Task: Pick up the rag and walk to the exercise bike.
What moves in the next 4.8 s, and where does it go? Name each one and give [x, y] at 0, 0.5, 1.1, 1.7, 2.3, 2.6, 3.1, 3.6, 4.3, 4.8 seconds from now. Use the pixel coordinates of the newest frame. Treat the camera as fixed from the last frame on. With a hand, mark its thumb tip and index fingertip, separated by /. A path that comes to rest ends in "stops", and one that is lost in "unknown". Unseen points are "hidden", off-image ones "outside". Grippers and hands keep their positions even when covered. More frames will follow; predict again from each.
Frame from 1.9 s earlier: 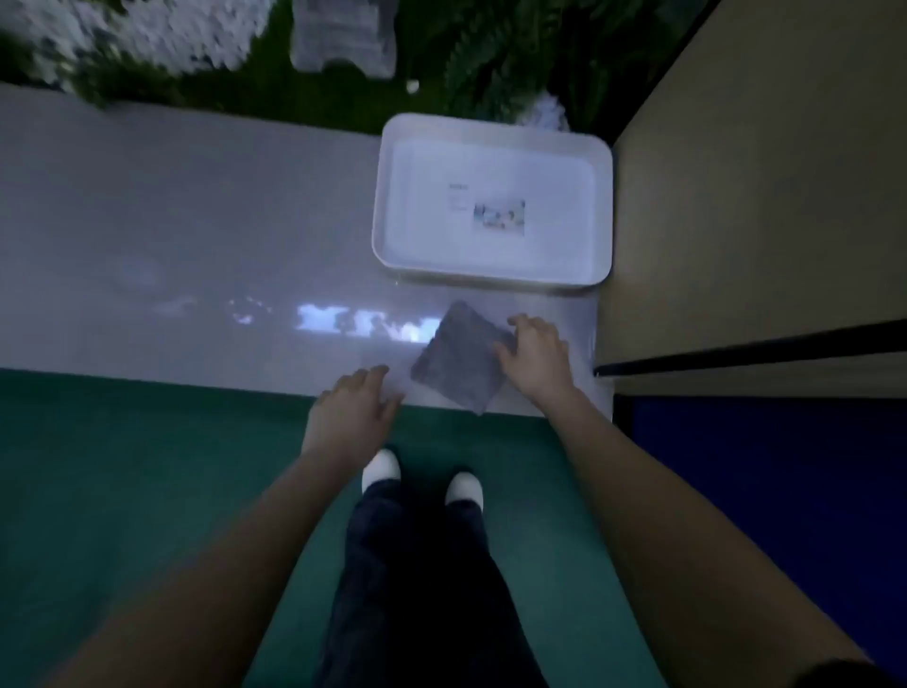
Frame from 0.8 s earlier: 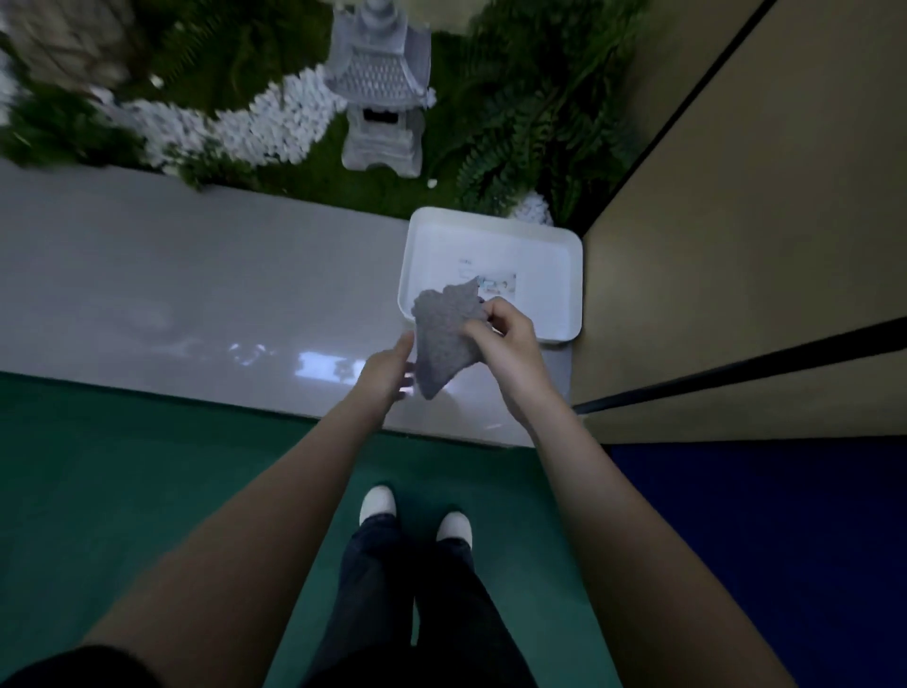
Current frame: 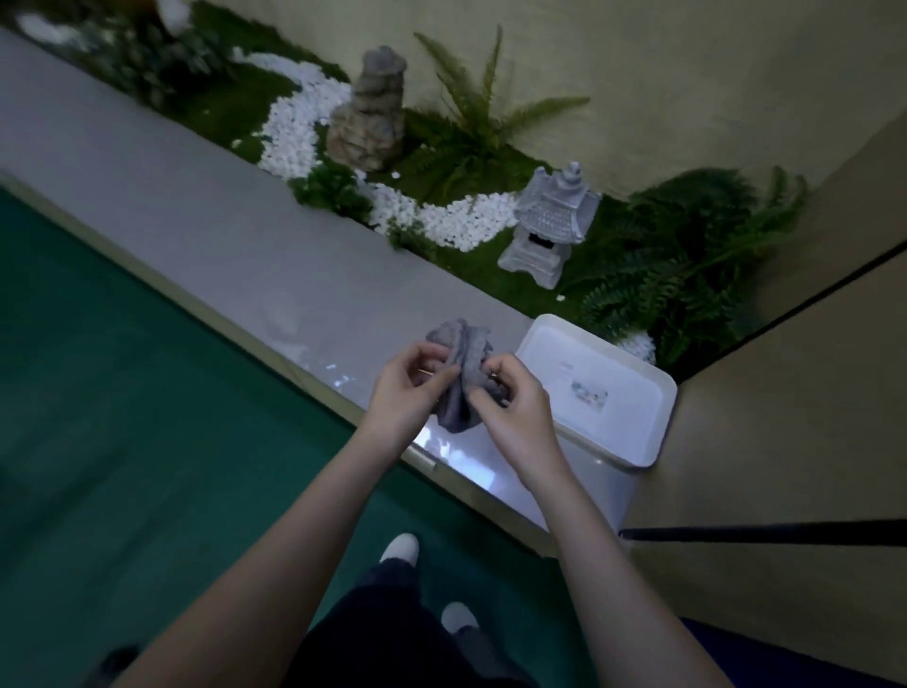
gray cleaning rag: [462, 373] [396, 490] outside outside hidden hidden hidden hidden hidden hidden
left hand: [452, 366]/[454, 361] [333, 521]/[346, 517] outside unknown
right hand: [469, 390]/[480, 389] [410, 498]/[423, 484] outside unknown

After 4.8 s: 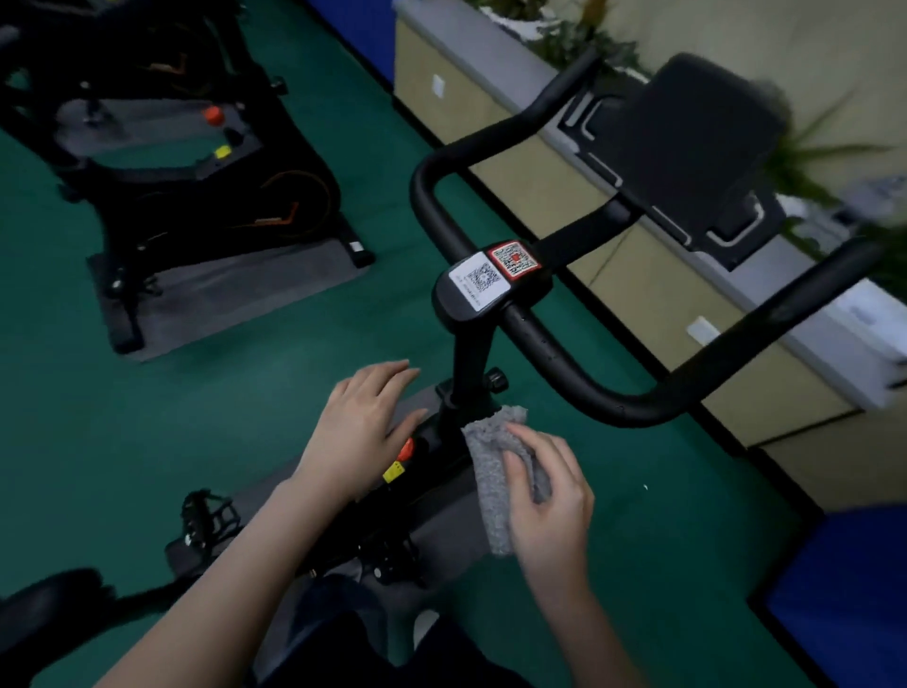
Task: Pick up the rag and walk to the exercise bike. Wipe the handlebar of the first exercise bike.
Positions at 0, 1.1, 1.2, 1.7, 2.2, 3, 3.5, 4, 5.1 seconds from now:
gray cleaning rag: [502, 475] [536, 316] [548, 330] [558, 331] [561, 333] [516, 310] [523, 330] [568, 373] [506, 389]
left hand: [425, 409]/[414, 370] [491, 290]/[508, 258] [491, 291]/[509, 257] [491, 288]/[510, 255] [490, 283]/[513, 254] [488, 286]/[512, 256] [487, 289]/[511, 257] [510, 326]/[534, 284] [509, 300]/[533, 286]
right hand: [511, 454]/[505, 424] [534, 322]/[551, 296] [551, 328]/[567, 306] [559, 303]/[556, 298] [551, 299]/[545, 312] [514, 317]/[537, 295] [525, 339]/[552, 315] [570, 374]/[603, 353] [519, 369]/[533, 367]

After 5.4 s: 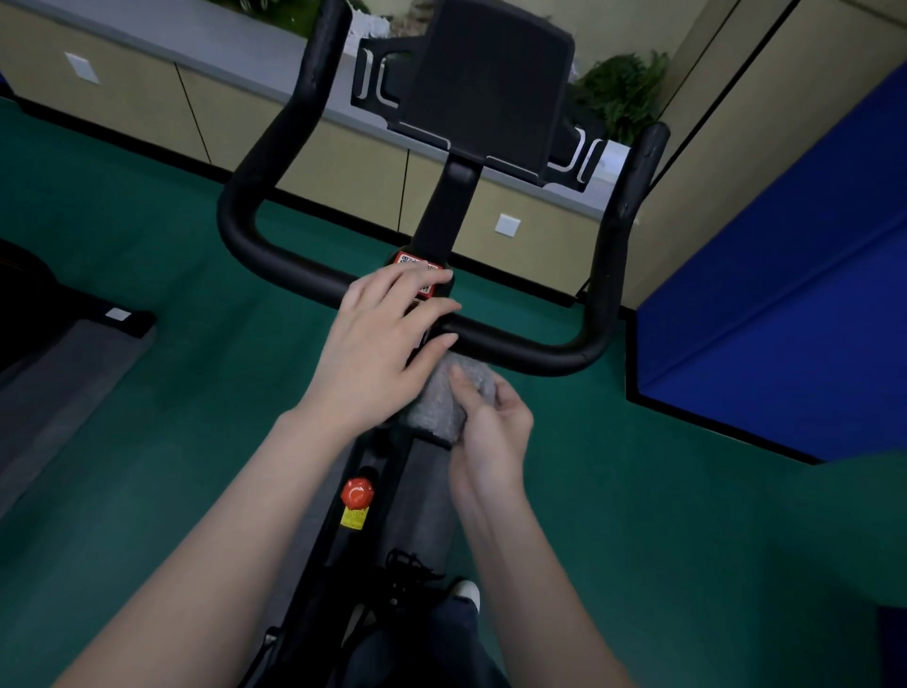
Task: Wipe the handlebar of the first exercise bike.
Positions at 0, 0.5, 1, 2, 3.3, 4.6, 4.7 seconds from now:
gray cleaning rag: [446, 399] [513, 412] [525, 414] [611, 347] [544, 327] [611, 352] [601, 362]
left hand: [450, 331]/[450, 306] [490, 333]/[481, 301] [479, 331]/[470, 316] stops
right hand: [447, 375]/[452, 364] [516, 388]/[522, 383] [529, 394]/[542, 386] [599, 344]/[596, 322] [543, 322]/[527, 313] [623, 353]/[636, 333] [611, 367]/[620, 347]

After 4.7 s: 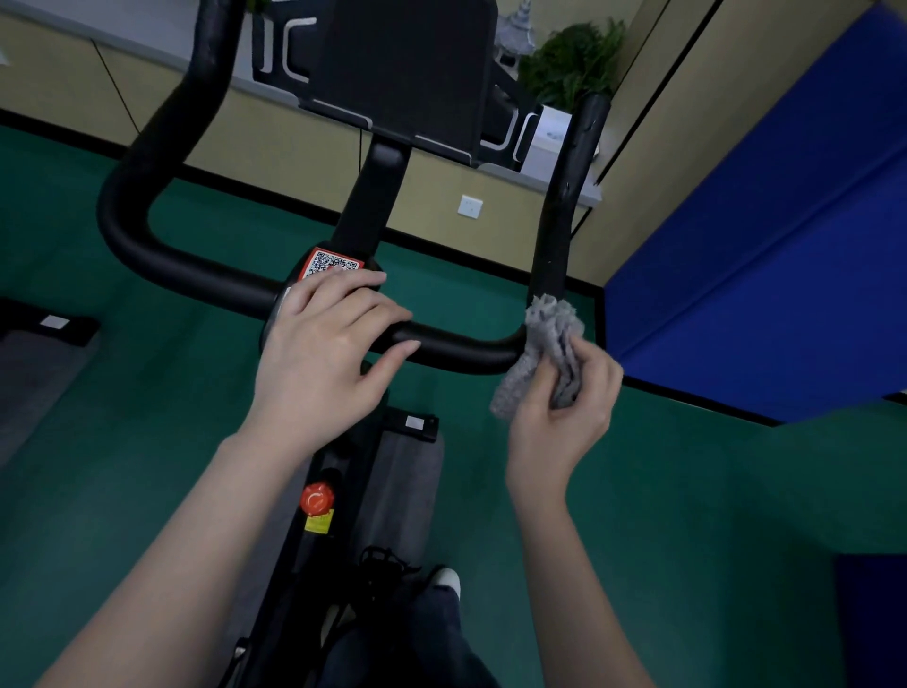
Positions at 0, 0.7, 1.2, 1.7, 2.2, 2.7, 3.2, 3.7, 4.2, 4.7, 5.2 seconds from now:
gray cleaning rag: [543, 353] [453, 410] [492, 407] [504, 399] [564, 358] [579, 310] [561, 287] [570, 296] [515, 293] [515, 294] [569, 281]
left hand: [409, 331]/[398, 315] [411, 331]/[402, 314] [417, 336]/[403, 314] [500, 348]/[484, 331] [506, 347]/[486, 334] [506, 343]/[486, 334] [504, 348]/[485, 337] [503, 349]/[482, 340] [508, 347]/[486, 337] [514, 345]/[488, 335] [559, 334]/[529, 307]
right hand: [553, 359]/[561, 337] [462, 389]/[463, 375] [499, 384]/[515, 366] [525, 372]/[506, 360] [562, 346]/[580, 331] [570, 303]/[574, 289] [546, 301]/[546, 288] [562, 291]/[562, 279] [499, 310]/[494, 304] [512, 304]/[502, 303] [566, 294]/[566, 275]

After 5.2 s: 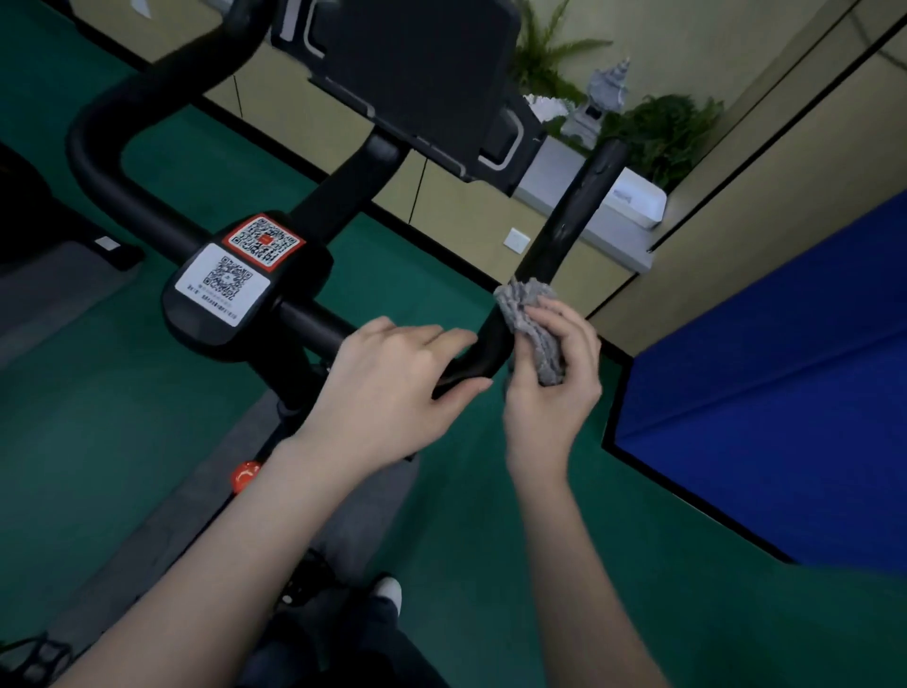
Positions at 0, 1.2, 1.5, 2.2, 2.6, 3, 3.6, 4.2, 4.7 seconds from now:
gray cleaning rag: [530, 325] [484, 408] [486, 406] [553, 315] [542, 282] [500, 277] [501, 268] [544, 247] [557, 302]
left hand: [493, 377]/[475, 341] [496, 375]/[486, 338] [492, 378]/[480, 336] [524, 336]/[497, 315] [524, 332]/[497, 312] [528, 332]/[496, 317] [526, 330]/[489, 316] [526, 331]/[489, 322] [524, 335]/[489, 326]
right hand: [524, 339]/[528, 317] [485, 372]/[472, 350] [486, 370]/[476, 349] [542, 314]/[547, 291] [557, 288]/[532, 264] [507, 270]/[476, 270] [500, 270]/[482, 272] [554, 260]/[535, 230] [552, 309]/[556, 279]

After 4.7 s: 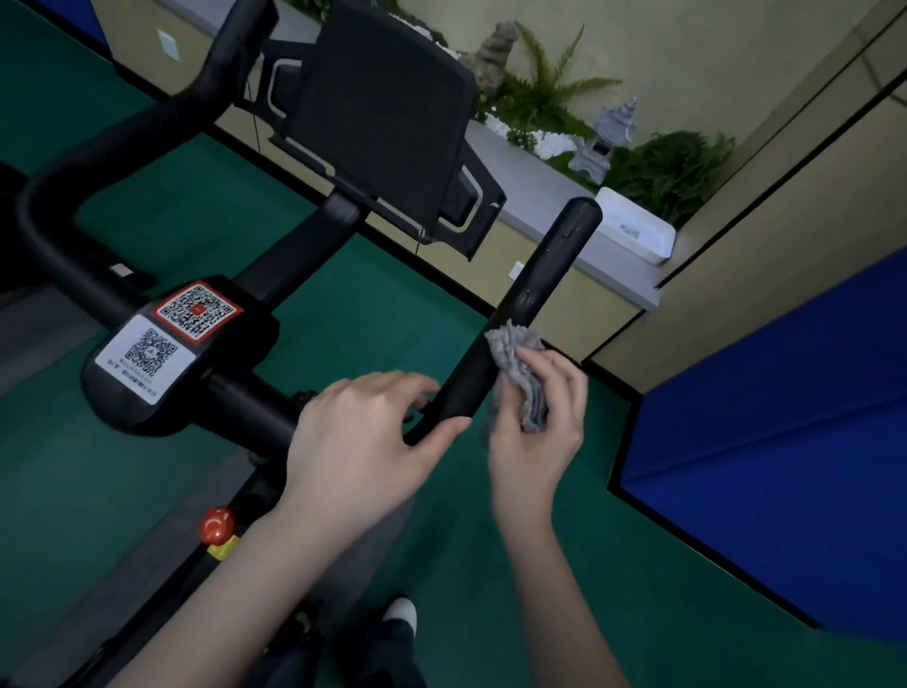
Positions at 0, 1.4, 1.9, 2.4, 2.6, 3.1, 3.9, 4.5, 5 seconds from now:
gray cleaning rag: [516, 373] [511, 393] [549, 322] [543, 326] [548, 299] [536, 282] [504, 283] [553, 231] [566, 266]
left hand: [470, 414]/[439, 398] [518, 360]/[488, 314] [508, 351]/[492, 313] [511, 356]/[494, 315] [512, 353]/[495, 312] [520, 347]/[493, 308] [509, 354]/[491, 326] stops
right hand: [511, 379]/[514, 348] [511, 369]/[510, 359] [535, 322]/[548, 299] [533, 325]/[539, 308] [541, 304]/[548, 281] [537, 280]/[523, 257] [495, 280]/[490, 271] [551, 213]/[556, 209] [573, 262]/[574, 252]

